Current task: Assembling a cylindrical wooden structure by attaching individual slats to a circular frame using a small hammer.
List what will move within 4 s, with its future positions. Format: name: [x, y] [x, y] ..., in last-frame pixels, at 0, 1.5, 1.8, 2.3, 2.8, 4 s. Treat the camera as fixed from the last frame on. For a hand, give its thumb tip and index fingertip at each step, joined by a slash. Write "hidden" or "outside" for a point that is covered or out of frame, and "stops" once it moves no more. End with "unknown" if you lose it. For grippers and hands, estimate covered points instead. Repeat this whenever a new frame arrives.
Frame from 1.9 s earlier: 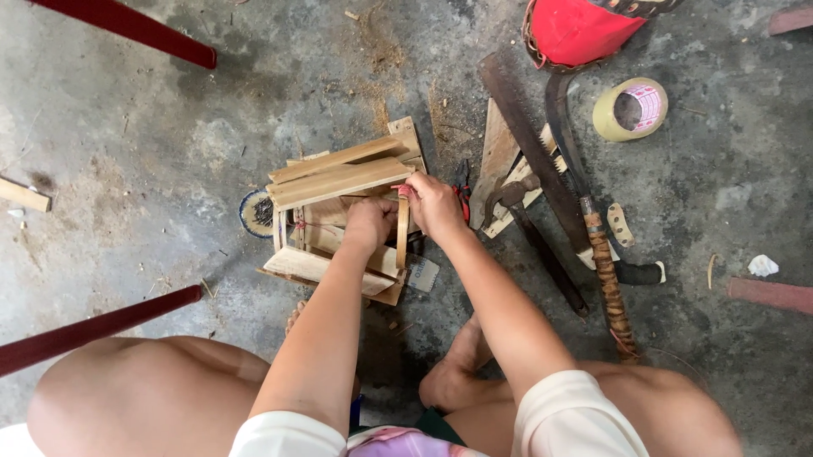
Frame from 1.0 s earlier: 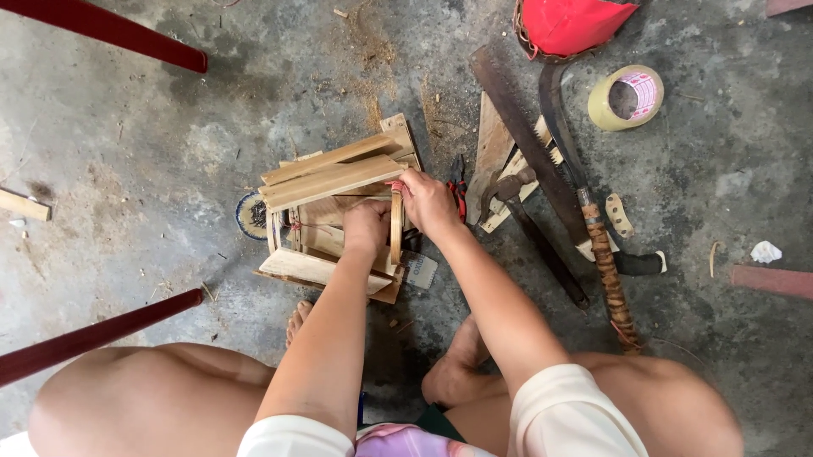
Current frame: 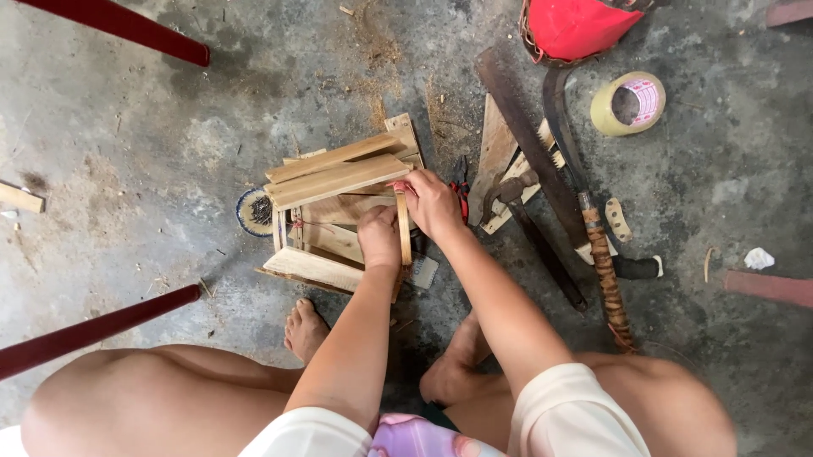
claw hammer with dark handle: [531, 232] [531, 232] [518, 215] [461, 221] [419, 236] [411, 237]
wooden slat structure with ring frames: [340, 217] [346, 216] [349, 217] [355, 219] stops
right hand: [405, 189]/[405, 183] [447, 184]/[454, 177] [510, 222]/[527, 212] [448, 224]/[439, 210] [423, 243]/[436, 240] [426, 244]/[443, 243]

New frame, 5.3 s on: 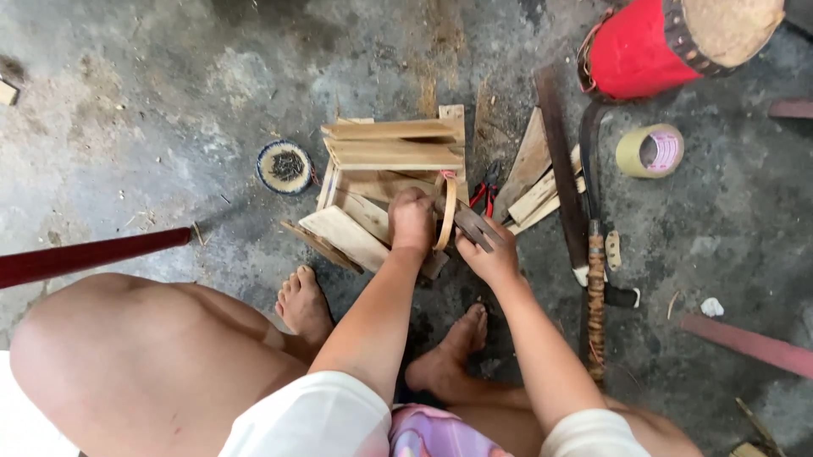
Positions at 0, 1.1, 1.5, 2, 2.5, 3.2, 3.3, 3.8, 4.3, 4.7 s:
claw hammer with dark handle: [475, 230] [519, 224] [545, 259] [564, 299] stops
wooden slat structure with ring frames: [382, 196] [377, 200] [373, 195] [386, 215] [381, 215] [392, 216] [397, 219] [401, 205] [396, 201] [396, 200]
left hand: [434, 195]/[426, 201] [433, 209]/[431, 207] [422, 210]/[422, 198] [362, 266]/[375, 261] [317, 179]/[318, 176] [380, 226]/[387, 220] [413, 248]/[416, 233] [438, 206]/[438, 199] [439, 199]/[435, 194] [436, 216]/[441, 205]
right hand: [461, 231]/[469, 233] [485, 209]/[505, 202] [531, 262]/[549, 265] [510, 232]/[512, 229] [437, 225]/[445, 225] [459, 224]/[459, 218] [471, 220]/[470, 214] [445, 217]/[449, 210] [441, 212]/[440, 209] [445, 224]/[444, 210]

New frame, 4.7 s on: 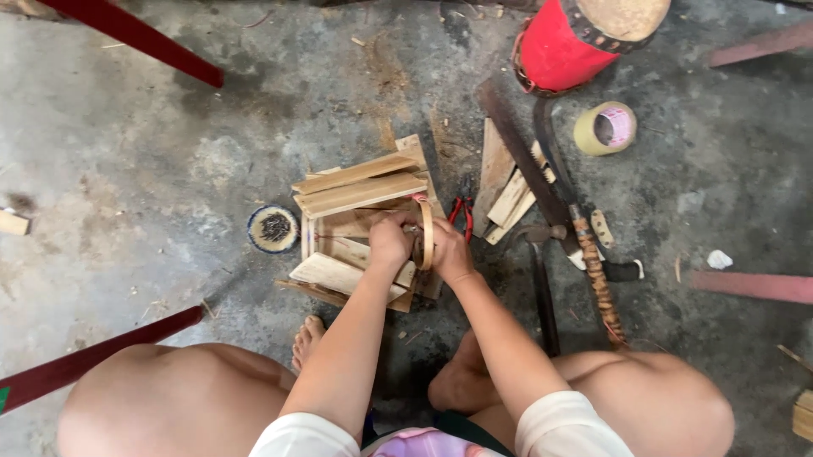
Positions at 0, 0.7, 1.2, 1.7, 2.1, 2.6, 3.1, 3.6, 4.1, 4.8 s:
claw hammer with dark handle: [541, 277] [533, 252] [445, 251] [432, 248] [438, 247] [434, 244] [481, 229] [512, 248] [528, 282] [528, 282]
wooden slat structure with ring frames: [360, 228] [351, 233] [349, 238] [341, 239] [348, 241] [348, 239] [353, 239] stops
left hand: [413, 233]/[415, 223] [410, 232]/[409, 226] [407, 231]/[409, 228] [396, 239]/[401, 239] [406, 228]/[404, 231] [400, 228]/[400, 231] [400, 237]/[403, 232] [406, 229]/[405, 222] stops
right hand: [423, 238]/[419, 226] [531, 266]/[544, 258] [436, 256]/[441, 241] [422, 256]/[434, 241] [430, 248]/[440, 239] [423, 256]/[429, 236] [477, 240]/[490, 236] [513, 243]/[520, 236] [416, 235]/[419, 229] [412, 236]/[413, 230]

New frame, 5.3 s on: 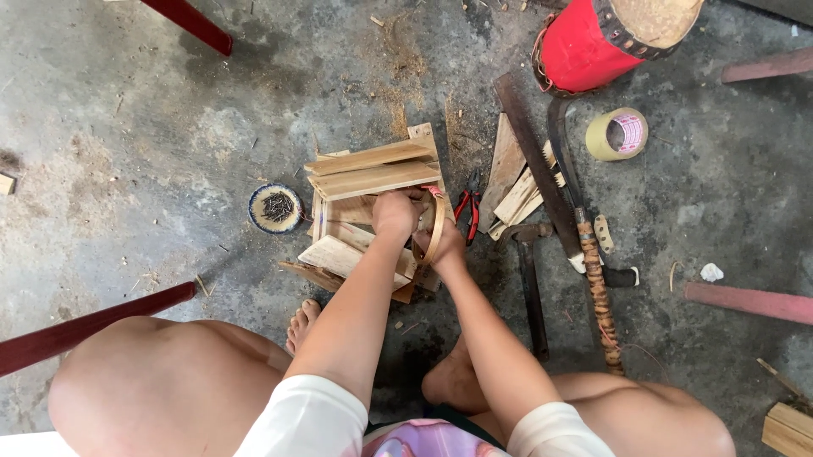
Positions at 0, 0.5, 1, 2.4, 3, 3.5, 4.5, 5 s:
claw hammer with dark handle: [530, 277] [530, 277] [530, 277] [527, 250] [454, 235] [457, 240] [457, 237] [461, 243]
left hand: [423, 206]/[419, 201] [417, 207]/[419, 204] [414, 222]/[419, 219] [413, 216]/[420, 220] [412, 218]/[415, 221] [420, 230]/[409, 222] [413, 215]/[408, 216] [413, 225]/[409, 220]
right hand: [413, 234]/[427, 231] [412, 231]/[424, 226] [415, 233]/[428, 226] [524, 264]/[536, 257] [447, 245]/[453, 240] [453, 244]/[460, 238] [460, 242]/[464, 242] [461, 246]/[466, 244]

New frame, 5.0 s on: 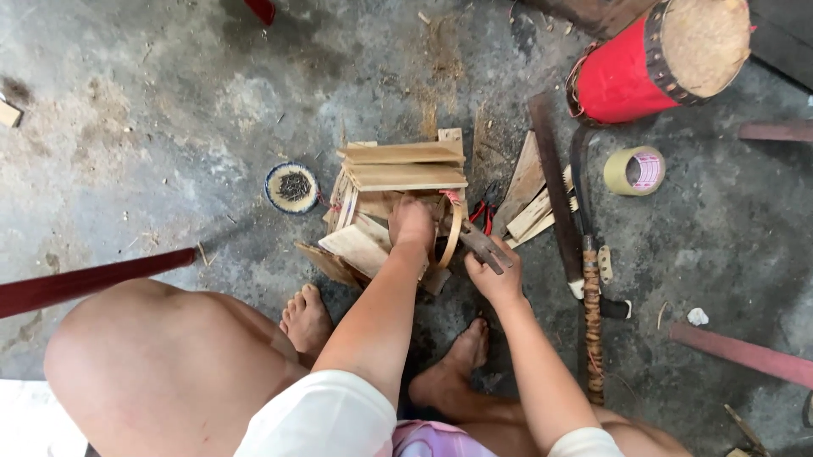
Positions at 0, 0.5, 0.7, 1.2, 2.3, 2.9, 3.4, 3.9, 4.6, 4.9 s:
claw hammer with dark handle: [483, 248] [484, 243] [475, 249] [485, 243] [491, 245] [484, 242] [531, 253] [525, 282] stops
left hand: [427, 220]/[423, 215] [433, 221]/[425, 216] [425, 210]/[420, 218] [433, 219]/[421, 217] [435, 221]/[426, 219] [430, 219]/[422, 216] [426, 209]/[420, 211] [423, 209]/[421, 210] [421, 205]/[420, 206] [423, 202]/[422, 205]
right hand: [477, 250]/[480, 248] [479, 245]/[481, 242] [470, 258]/[477, 247] [480, 251]/[485, 245] [472, 248]/[480, 238] [465, 244]/[475, 236] [523, 260]/[536, 258] [460, 232]/[460, 225] [437, 220]/[438, 217] [436, 220]/[437, 216]

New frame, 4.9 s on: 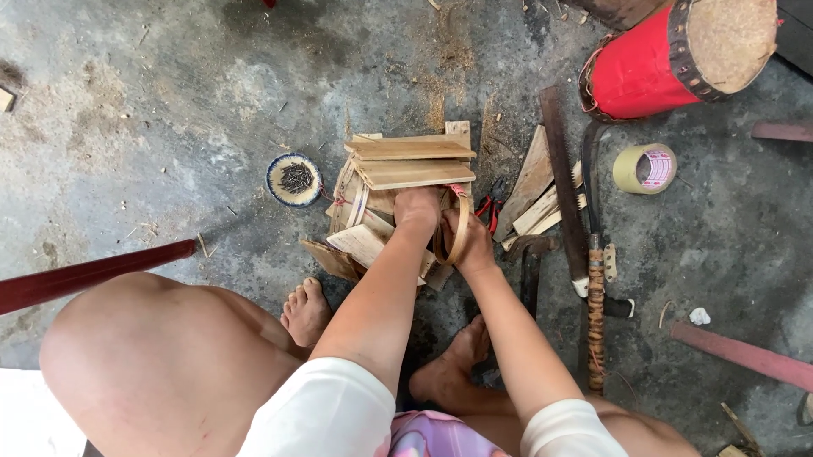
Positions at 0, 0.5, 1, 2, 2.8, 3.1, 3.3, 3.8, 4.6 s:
claw hammer with dark handle: [530, 282] [530, 282] [530, 282] [530, 282] [529, 268] [532, 272] [523, 254] [475, 233] [473, 234]
wooden slat structure with ring frames: [398, 207] [394, 203] [400, 229] [400, 229] [386, 202] [390, 208] stops
left hand: [427, 201]/[426, 203] [436, 206]/[434, 195] [413, 282]/[415, 269] [433, 263]/[434, 253] [432, 218]/[430, 216] [436, 208]/[438, 208] [431, 212]/[437, 210] [424, 208]/[428, 213] [421, 213]/[425, 214]
right hand: [440, 219]/[441, 214] [473, 223]/[470, 218] [675, 346]/[685, 315] [553, 314]/[552, 307] [521, 282]/[533, 272] [520, 288]/[534, 291] [499, 258]/[504, 232] [460, 246]/[472, 235] [459, 240]/[471, 230]

